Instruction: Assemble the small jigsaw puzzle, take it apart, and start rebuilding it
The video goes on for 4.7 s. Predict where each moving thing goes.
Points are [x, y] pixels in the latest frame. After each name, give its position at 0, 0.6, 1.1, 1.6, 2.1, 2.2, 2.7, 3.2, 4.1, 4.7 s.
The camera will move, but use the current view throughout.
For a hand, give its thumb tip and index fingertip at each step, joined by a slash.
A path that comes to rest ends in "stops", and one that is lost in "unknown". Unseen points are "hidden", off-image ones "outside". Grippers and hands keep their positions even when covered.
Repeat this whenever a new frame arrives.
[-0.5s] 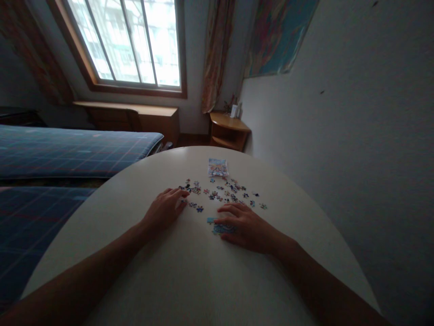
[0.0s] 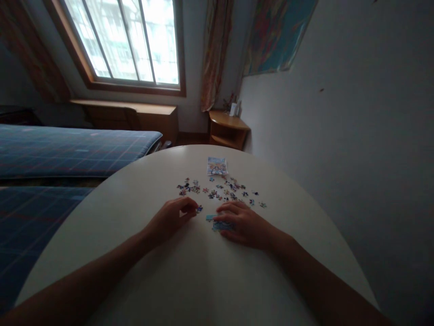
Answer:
small blue edge puzzle piece: [197, 211] [208, 220] [207, 221] stops
left hand: [193, 212]/[196, 210] [207, 219]/[208, 222] [206, 222]/[207, 224] [205, 226]/[209, 227] [203, 228]/[206, 229] [201, 224]/[204, 225] [199, 225]/[205, 227] [180, 194]/[184, 193] [187, 199]/[191, 194] [179, 195]/[185, 188]

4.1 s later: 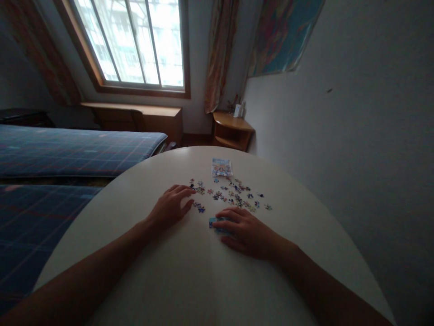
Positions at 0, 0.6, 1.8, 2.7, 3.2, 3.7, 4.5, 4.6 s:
left hand: [192, 200]/[196, 195] [184, 196]/[190, 189] [182, 191]/[182, 191] [192, 198]/[197, 189] [196, 206]/[204, 199] [198, 208]/[206, 207] [202, 221]/[201, 222] [203, 224]/[200, 221]

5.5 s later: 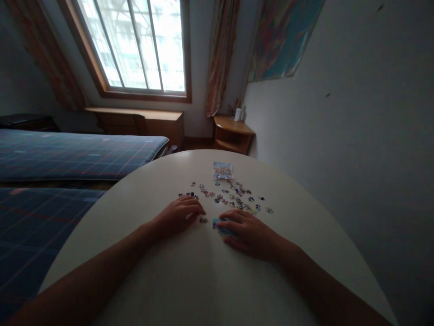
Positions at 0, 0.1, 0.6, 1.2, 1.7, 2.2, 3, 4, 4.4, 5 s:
partly assembled blue puzzle section: [222, 226] [222, 227] [223, 227] [223, 227] [229, 226] [232, 227] [230, 228] [224, 226] [223, 227] [226, 229]
small multicolored puzzle piece: [201, 187] [201, 187] [202, 186] [205, 188] [220, 219] [222, 224] [223, 228] [219, 229] stops
left hand: [198, 212]/[205, 217] [198, 206]/[204, 206] [201, 186]/[202, 186] [203, 188]/[203, 188] [218, 220]/[218, 223] [221, 226]/[221, 224] [215, 230]/[220, 234] [215, 231]/[219, 231] [212, 226]/[218, 223] [211, 231]/[220, 225]
right hand: [226, 240]/[216, 227] [226, 240]/[216, 227] [226, 240]/[216, 227] [225, 241]/[216, 226] [226, 229]/[223, 217] [226, 227]/[226, 224] [228, 228]/[226, 229] [228, 232]/[225, 235] [225, 238]/[222, 233] [219, 235]/[220, 232]

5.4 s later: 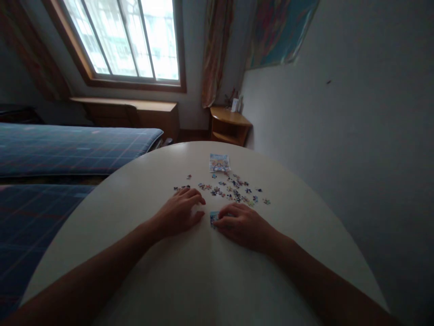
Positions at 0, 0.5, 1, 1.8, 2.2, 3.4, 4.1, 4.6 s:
partly assembled blue puzzle section: [217, 219] [217, 214] [218, 216] [218, 215] [218, 215] [227, 222] stops
small greenish puzzle piece: hidden [204, 222] [213, 226] [213, 224] [215, 224] hidden hidden hidden
left hand: [202, 212]/[205, 207] [201, 220]/[201, 222] [211, 228]/[212, 227] [210, 225]/[209, 224] [211, 225]/[210, 226] [214, 233]/[217, 233] stops
right hand: [220, 229]/[215, 227] [223, 224]/[214, 219] [224, 226]/[215, 220] [224, 226]/[215, 220] [225, 227]/[215, 220] [235, 230]/[225, 221] [236, 205]/[230, 194] [238, 202]/[235, 199]

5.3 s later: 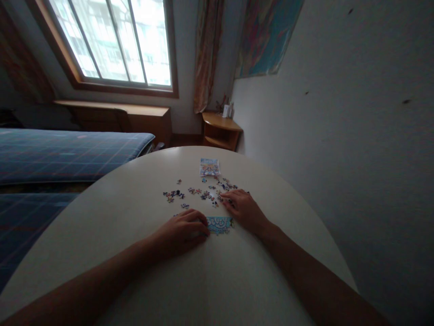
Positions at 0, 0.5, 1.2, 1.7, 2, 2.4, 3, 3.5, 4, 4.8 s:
right hand: [224, 202]/[219, 197] [233, 199]/[228, 186] [232, 195]/[231, 192] [229, 199]/[233, 182] [229, 201]/[232, 183] [232, 195]/[235, 187] [230, 199]/[233, 186] [231, 196]/[238, 185] [244, 194]/[243, 192] [243, 193]/[243, 193]

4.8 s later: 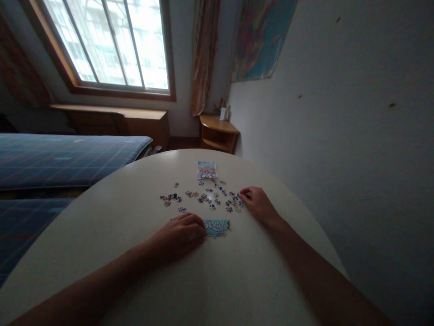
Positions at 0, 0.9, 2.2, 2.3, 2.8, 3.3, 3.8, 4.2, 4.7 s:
partly assembled blue puzzle section: [216, 228] [216, 228] [218, 234] [218, 235] [210, 225] [210, 221] stops
small pale blue puzzle piece: [241, 195] [208, 216] [218, 214] [219, 214] [219, 214] hidden hidden hidden hidden
left hand: [201, 239]/[206, 238] [200, 223]/[206, 213] [203, 246]/[208, 244] [203, 247]/[208, 245] [199, 229]/[204, 232] [198, 231]/[206, 228] [198, 230]/[205, 228] stops
right hand: [240, 195]/[240, 194] [211, 218]/[211, 211] [222, 215]/[221, 213] [222, 214]/[218, 209] [224, 208]/[220, 202] [221, 212]/[214, 204] [233, 202]/[228, 191] [255, 197]/[254, 195] [256, 203]/[256, 205]

